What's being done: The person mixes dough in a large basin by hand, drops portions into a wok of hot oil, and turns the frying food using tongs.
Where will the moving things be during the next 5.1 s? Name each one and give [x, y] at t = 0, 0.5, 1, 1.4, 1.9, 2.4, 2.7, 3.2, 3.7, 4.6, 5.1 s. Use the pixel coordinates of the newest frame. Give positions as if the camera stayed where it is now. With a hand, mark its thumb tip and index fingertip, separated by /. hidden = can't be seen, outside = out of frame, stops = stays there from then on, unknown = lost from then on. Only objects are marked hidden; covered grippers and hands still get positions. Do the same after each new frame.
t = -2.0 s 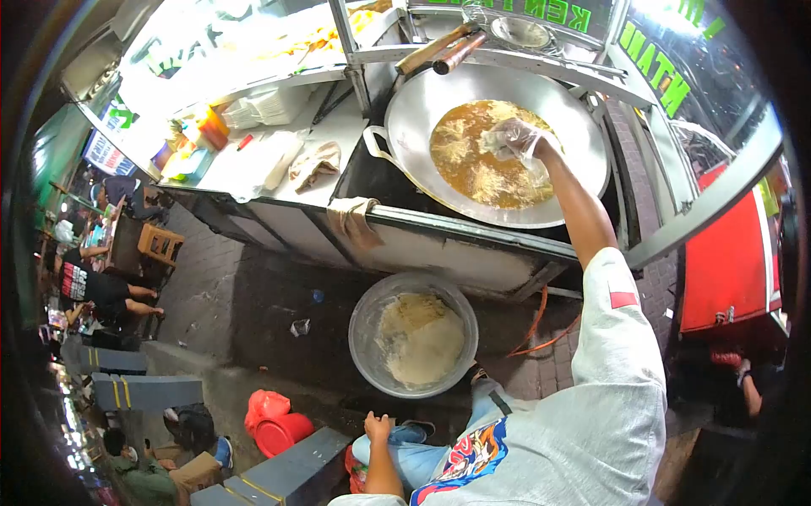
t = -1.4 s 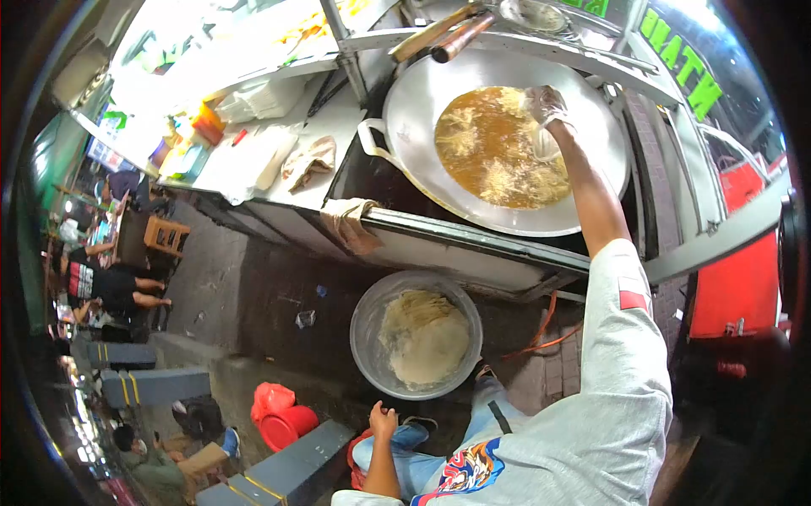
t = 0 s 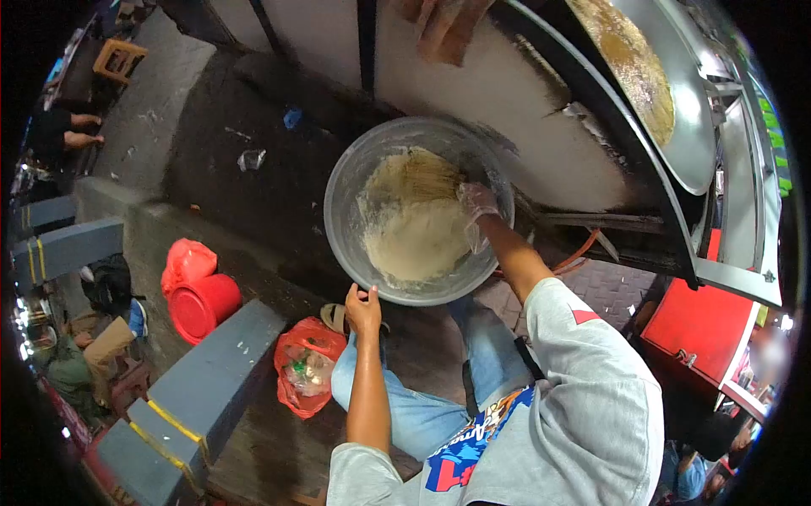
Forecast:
handful of flour-coated strips: hidden hidden hidden hidden [453, 208] [451, 215] [444, 228] [399, 223] [430, 252] [720, 197] [645, 40]
left hand: [374, 290]/[359, 288] [375, 286]/[364, 285] [373, 285]/[363, 285] [374, 284]/[364, 285] [374, 285]/[361, 283] [371, 282]/[364, 287] [373, 284]/[362, 284] [371, 282]/[363, 286] [371, 284]/[362, 288] [376, 313]/[350, 299] [373, 327]/[345, 310]
right hand: [466, 196]/[464, 190] [438, 195]/[445, 182] [443, 201]/[445, 187] [462, 209]/[464, 205] [446, 209]/[453, 198] [456, 228]/[459, 228] [439, 237]/[441, 230] [391, 231]/[391, 227] [424, 258]/[429, 254] [742, 231]/[702, 175] [648, 43]/[647, 34]

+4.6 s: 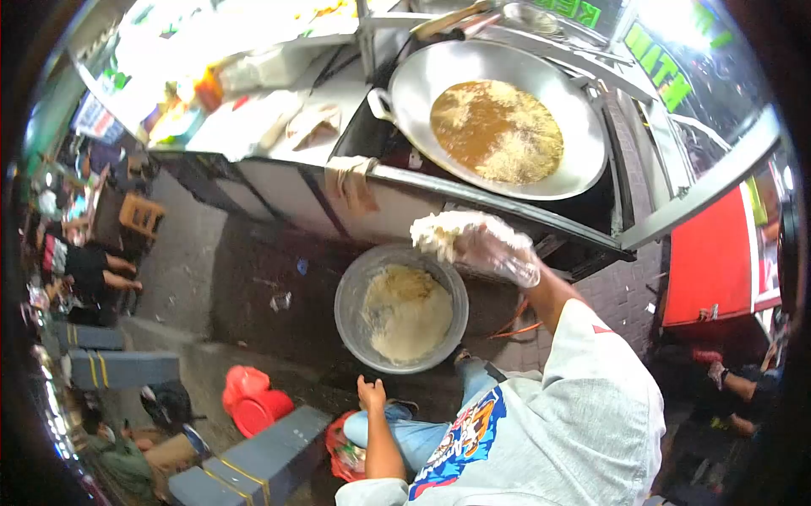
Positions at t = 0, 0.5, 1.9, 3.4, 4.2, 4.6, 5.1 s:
handful of flour-coated strips: [438, 233] [481, 112] hidden hidden hidden hidden hidden
handful of flour-coated strips: hidden hidden hidden hidden hidden [433, 302] [426, 321]
left hand: [380, 381]/[362, 377] [377, 389]/[357, 382] [376, 371]/[368, 375] [383, 369]/[384, 377] stops
right hand: [463, 235]/[433, 228] [482, 114]/[482, 104] [438, 302]/[438, 295] [425, 300]/[428, 291] [433, 301]/[433, 294] [427, 305]/[429, 298] [424, 326]/[428, 321]

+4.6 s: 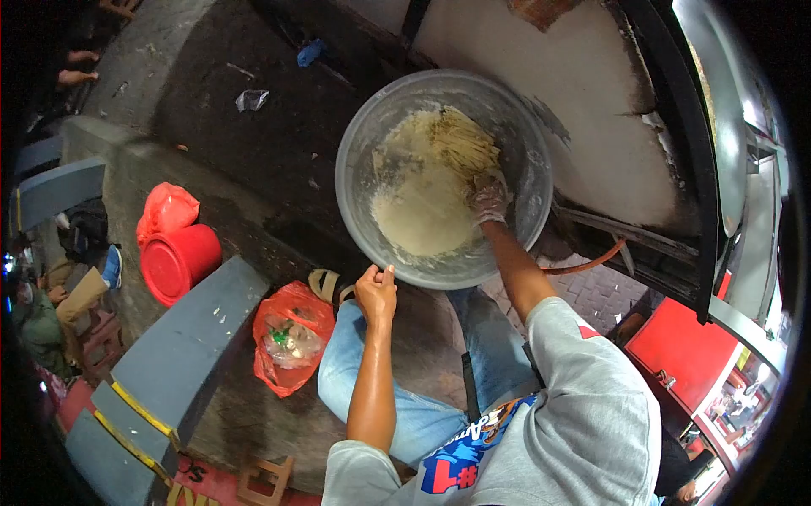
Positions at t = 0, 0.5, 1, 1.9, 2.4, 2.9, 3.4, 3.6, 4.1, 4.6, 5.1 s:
handful of flour-coated strips: [479, 188] [469, 215] [474, 192] [469, 219] [468, 214] [469, 222] [469, 218] [473, 207] [465, 199] [476, 204] [534, 224]
left hand: [390, 267]/[386, 283] [388, 266]/[385, 281] [390, 266]/[385, 281] [389, 266]/[384, 283] [389, 266]/[383, 281] [389, 265]/[382, 282] [390, 265]/[383, 282] [389, 266]/[382, 282] [389, 267]/[383, 282] [389, 264]/[382, 280] [390, 276]/[375, 267]
right hand: [470, 188]/[475, 179] [466, 222]/[470, 215] [470, 201]/[473, 190] [469, 222]/[472, 210] [465, 222]/[471, 210] [471, 224]/[475, 218] [467, 219]/[471, 217] [469, 207]/[472, 201] [458, 204]/[459, 195] [482, 213]/[482, 201] [561, 241]/[549, 218]

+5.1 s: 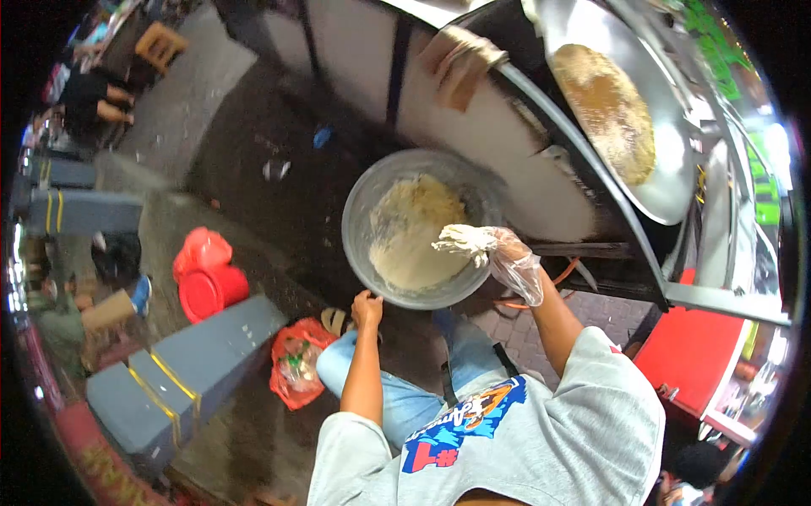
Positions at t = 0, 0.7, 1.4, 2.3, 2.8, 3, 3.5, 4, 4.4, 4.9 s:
handful of flour-coated strips: [464, 240] [625, 88] hidden hidden hidden hidden hidden hidden hidden hidden
left hand: [381, 296]/[370, 291] [358, 326]/[351, 319] [391, 290]/[380, 280] [381, 307]/[373, 298] [451, 276]/[447, 273] [439, 286]/[437, 281] [379, 289]/[363, 285] [378, 287]/[369, 288] stops
right hand: [483, 248]/[476, 236] [629, 88]/[629, 84] [677, 87]/[672, 87] [442, 238]/[449, 226] [440, 254]/[435, 249] [433, 257]/[435, 246] [454, 222]/[451, 219] [453, 206]/[457, 198] [449, 196]/[454, 192] [436, 237]/[440, 236]

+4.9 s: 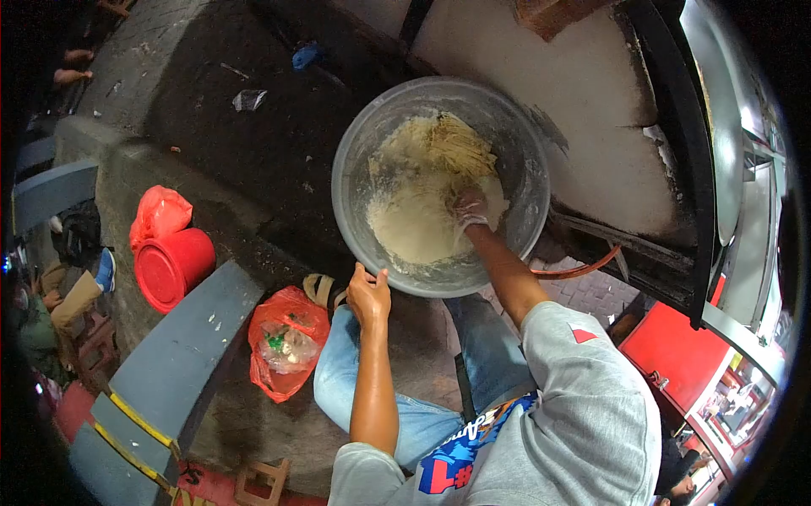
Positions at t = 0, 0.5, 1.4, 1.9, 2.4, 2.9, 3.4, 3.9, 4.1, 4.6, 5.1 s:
handful of flour-coated strips: hidden hidden hidden hidden [480, 192] [476, 197] [469, 194] [470, 197] [476, 194] [465, 217] [417, 230]
right hand: [454, 193]/[458, 192] [473, 187]/[479, 185] [469, 190]/[475, 182] [484, 200]/[487, 197] [489, 198]/[495, 190] [473, 201]/[480, 195] [461, 192]/[469, 180] [464, 195]/[469, 187] [473, 201]/[475, 190] [467, 217]/[470, 211] [412, 232]/[415, 227]

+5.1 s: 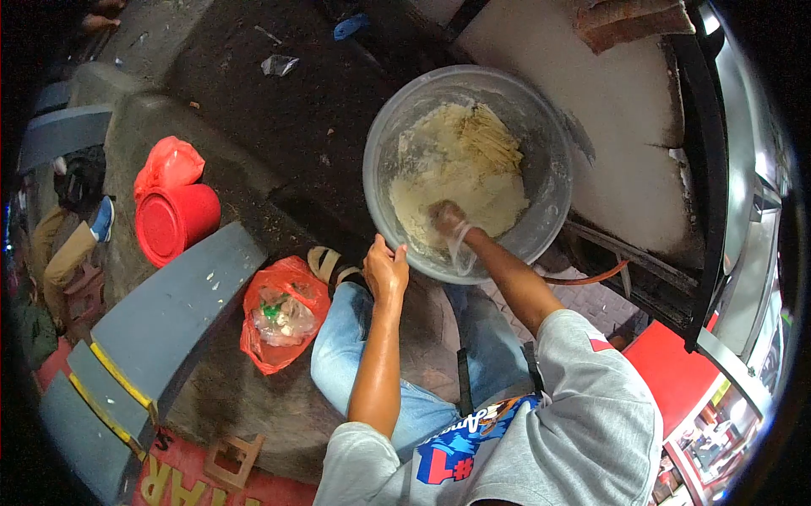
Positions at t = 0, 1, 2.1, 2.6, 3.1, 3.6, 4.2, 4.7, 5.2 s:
handful of flour-coated strips: [436, 215] [545, 258] [729, 118] [759, 133] hidden hidden hidden hidden hidden
left hand: [403, 248]/[389, 250] [397, 263]/[376, 240] [363, 324]/[343, 303] [423, 296]/[402, 271] [391, 330]/[373, 311] [402, 311]/[381, 290] [411, 307]/[393, 286] [727, 368]/[751, 346] [609, 332]/[613, 324]
right hand: [430, 216]/[434, 212] [580, 253]/[556, 249] [732, 114]/[730, 110] unknown

